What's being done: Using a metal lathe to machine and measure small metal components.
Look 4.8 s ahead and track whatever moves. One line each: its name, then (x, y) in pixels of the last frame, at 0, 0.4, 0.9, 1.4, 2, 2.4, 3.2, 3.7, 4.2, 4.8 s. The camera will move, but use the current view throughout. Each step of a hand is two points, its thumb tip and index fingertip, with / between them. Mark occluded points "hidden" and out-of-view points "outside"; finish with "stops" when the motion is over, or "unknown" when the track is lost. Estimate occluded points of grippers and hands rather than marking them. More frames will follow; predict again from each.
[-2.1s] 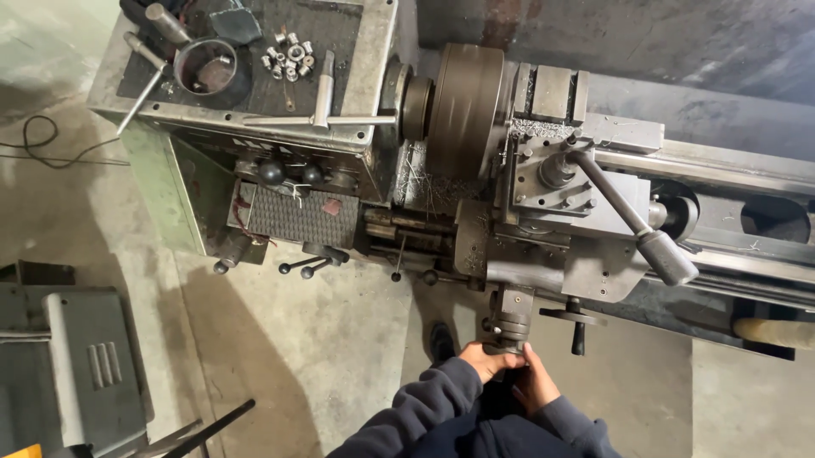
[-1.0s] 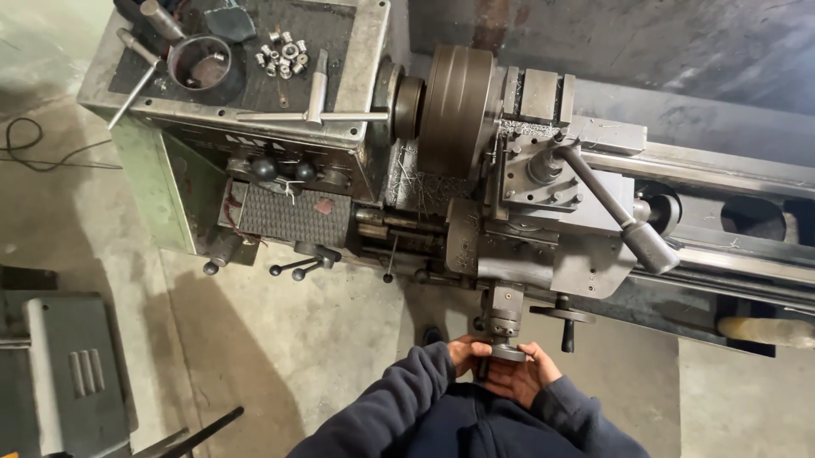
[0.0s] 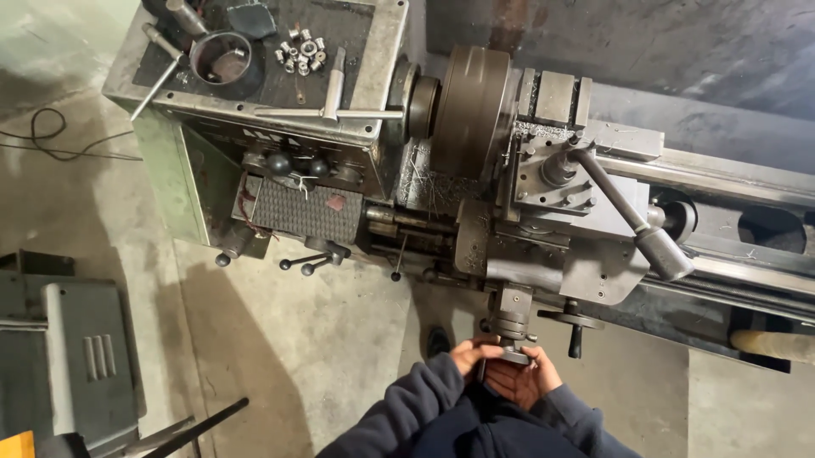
thin spindle control lever with black ball knob: (397, 267) (397, 267) (397, 267) (397, 267) (397, 267) (397, 267) (397, 267) (397, 267) (390, 265) (386, 282)
left hand: (498, 348)/(498, 337) (503, 352)/(509, 333) (495, 343)/(482, 325) (501, 350)/(481, 331) (462, 334)/(461, 331) (446, 325)/(450, 326) (438, 322)/(443, 323) (408, 314)/(410, 318) (403, 275)/(383, 268) (394, 288)/(387, 289)
right hand: (525, 346)/(493, 350) (525, 347)/(493, 350) (519, 341)/(505, 353) (505, 336)/(488, 354) (493, 360)/(474, 360) (467, 353)/(461, 363) (516, 361)/(510, 370) (477, 357)/(476, 371) (519, 376)/(516, 387) (507, 382)/(503, 381)

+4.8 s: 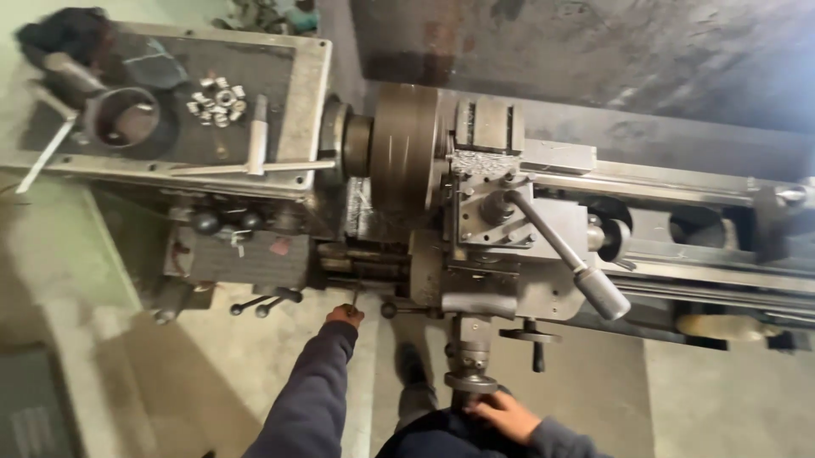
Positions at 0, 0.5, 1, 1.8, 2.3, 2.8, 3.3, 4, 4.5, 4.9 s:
T-handle steel chuck key: (256, 160) (287, 160) (271, 160) (385, 119) (418, 49) (414, 48) (419, 80) (405, 92) (443, 71) (440, 75)
thin spindle control lever with black ball knob: (353, 307) (363, 324) stops
left hand: (363, 311)/(355, 311) (287, 186)/(286, 146) (277, 181)/(278, 162) (390, 132)/(381, 112) (430, 49)/(428, 49) (422, 60)/(422, 72) (447, 103)/(429, 97) (432, 98)/(435, 75) (459, 74)/(416, 68) (194, 84)/(182, 80)
right hand: (476, 404)/(473, 401) (628, 312)/(621, 311) (486, 150)/(473, 157) (481, 148)/(467, 154) (477, 156)/(464, 165) (461, 164)/(461, 161) (466, 165)/(462, 170) (455, 176)/(455, 174) (492, 112)/(500, 74) (317, 112)/(310, 63)

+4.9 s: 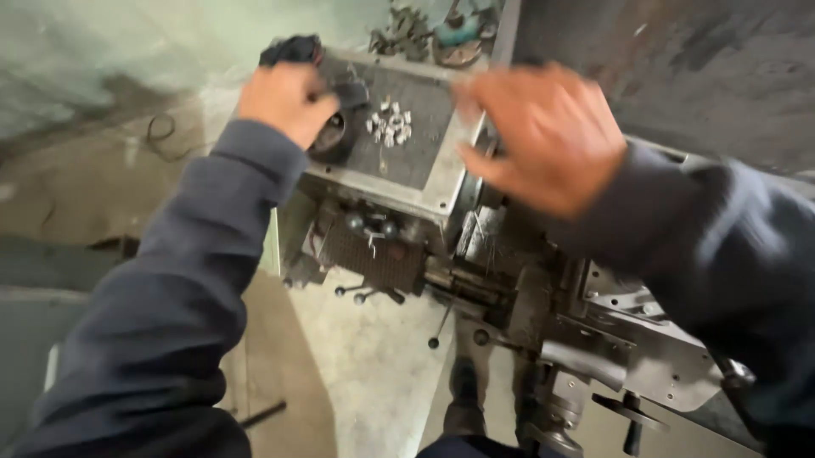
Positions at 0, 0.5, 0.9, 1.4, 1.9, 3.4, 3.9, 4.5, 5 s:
T-handle steel chuck key: (578, 118) (575, 121) (575, 121) (588, 113) (559, 111) (539, 128) (553, 128) (558, 128) (557, 134)
small metal bushing: hidden hidden (557, 227) (596, 194) (563, 203) (565, 206) (569, 207) stops
left hand: (345, 97)/(335, 92) (407, 139)/(406, 125) (541, 232)/(544, 201) (604, 143)/(576, 115) (583, 103)/(533, 76) (522, 133)/(566, 118) (575, 131)/(574, 110) (584, 114)/(557, 114) (536, 121)/(539, 112)
right hand: (464, 147)/(470, 105) (556, 276)/(560, 262) (609, 266)/(585, 251) (606, 205)/(602, 195) (570, 207)/(563, 203) (584, 209)/(578, 204) (582, 212)/(578, 206) (578, 216)/(576, 213) (575, 218)/(574, 212)

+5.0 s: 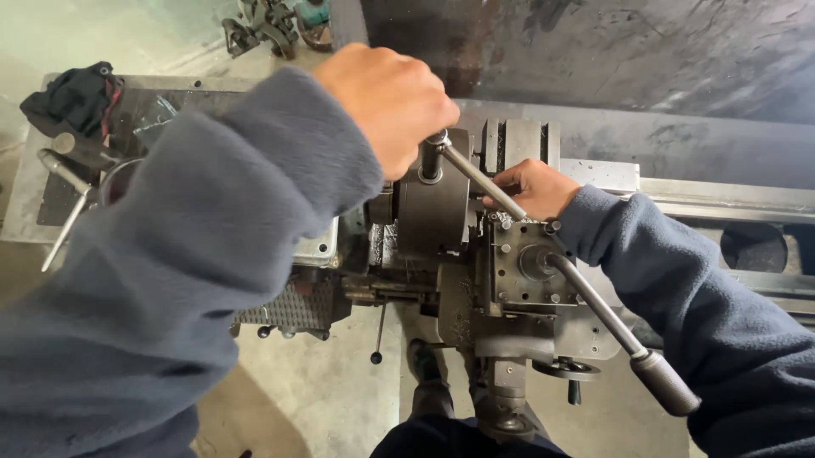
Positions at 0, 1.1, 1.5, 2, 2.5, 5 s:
T-handle steel chuck key: (436, 140) (433, 142) (432, 142) (418, 151) (405, 155) hidden
left hand: (407, 132)/(408, 119) (442, 162)/(427, 131) (463, 148)/(444, 154) (414, 157)/(441, 151) (437, 171)/(430, 162) unknown

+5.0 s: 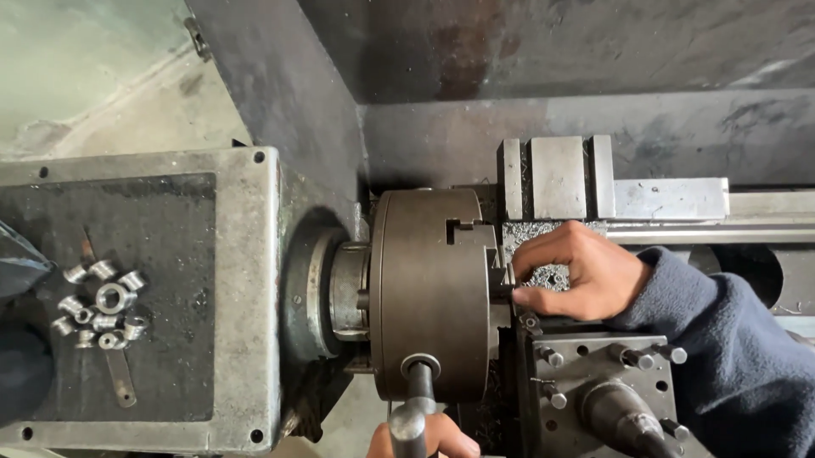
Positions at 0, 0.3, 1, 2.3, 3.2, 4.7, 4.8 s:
thin spindle control lever with black ball knob: hidden hidden hidden hidden (371, 379) (379, 352) (381, 354)
small metal bushing: (507, 291) (509, 282) (509, 261) hidden outside stops
right hand: (523, 297)/(523, 286) (528, 296)/(520, 276) (557, 254)/(524, 257) outside outside outside outside

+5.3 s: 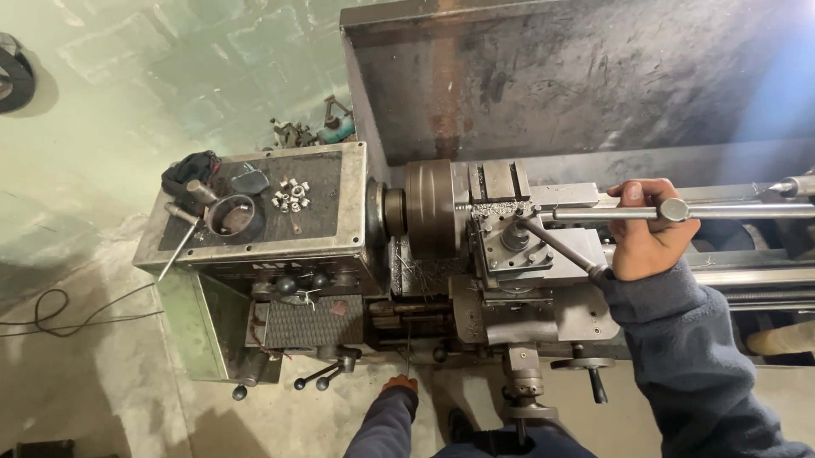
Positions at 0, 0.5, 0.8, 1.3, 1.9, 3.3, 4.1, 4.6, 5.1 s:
T-handle steel chuck key: (671, 211) (644, 162) (538, 172) (507, 195) (495, 187) (413, 151) (428, 165) (339, 149) (320, 229)
left hand: (414, 378)/(407, 381) (412, 384)/(412, 380) (415, 377)/(410, 381) (416, 377)/(408, 382) (417, 376)/(408, 382) (422, 157)/(399, 156) (424, 178)/(411, 164) (345, 168)/(343, 155) (330, 242)/(327, 219)
right hand: (631, 185)/(619, 196) (620, 166)/(620, 154) (542, 169)/(536, 169) (512, 199)/(497, 200) (498, 192)/(491, 188) (462, 148)/(445, 94) (439, 183)/(441, 157) (447, 167)/(457, 98) (395, 230)/(397, 190)

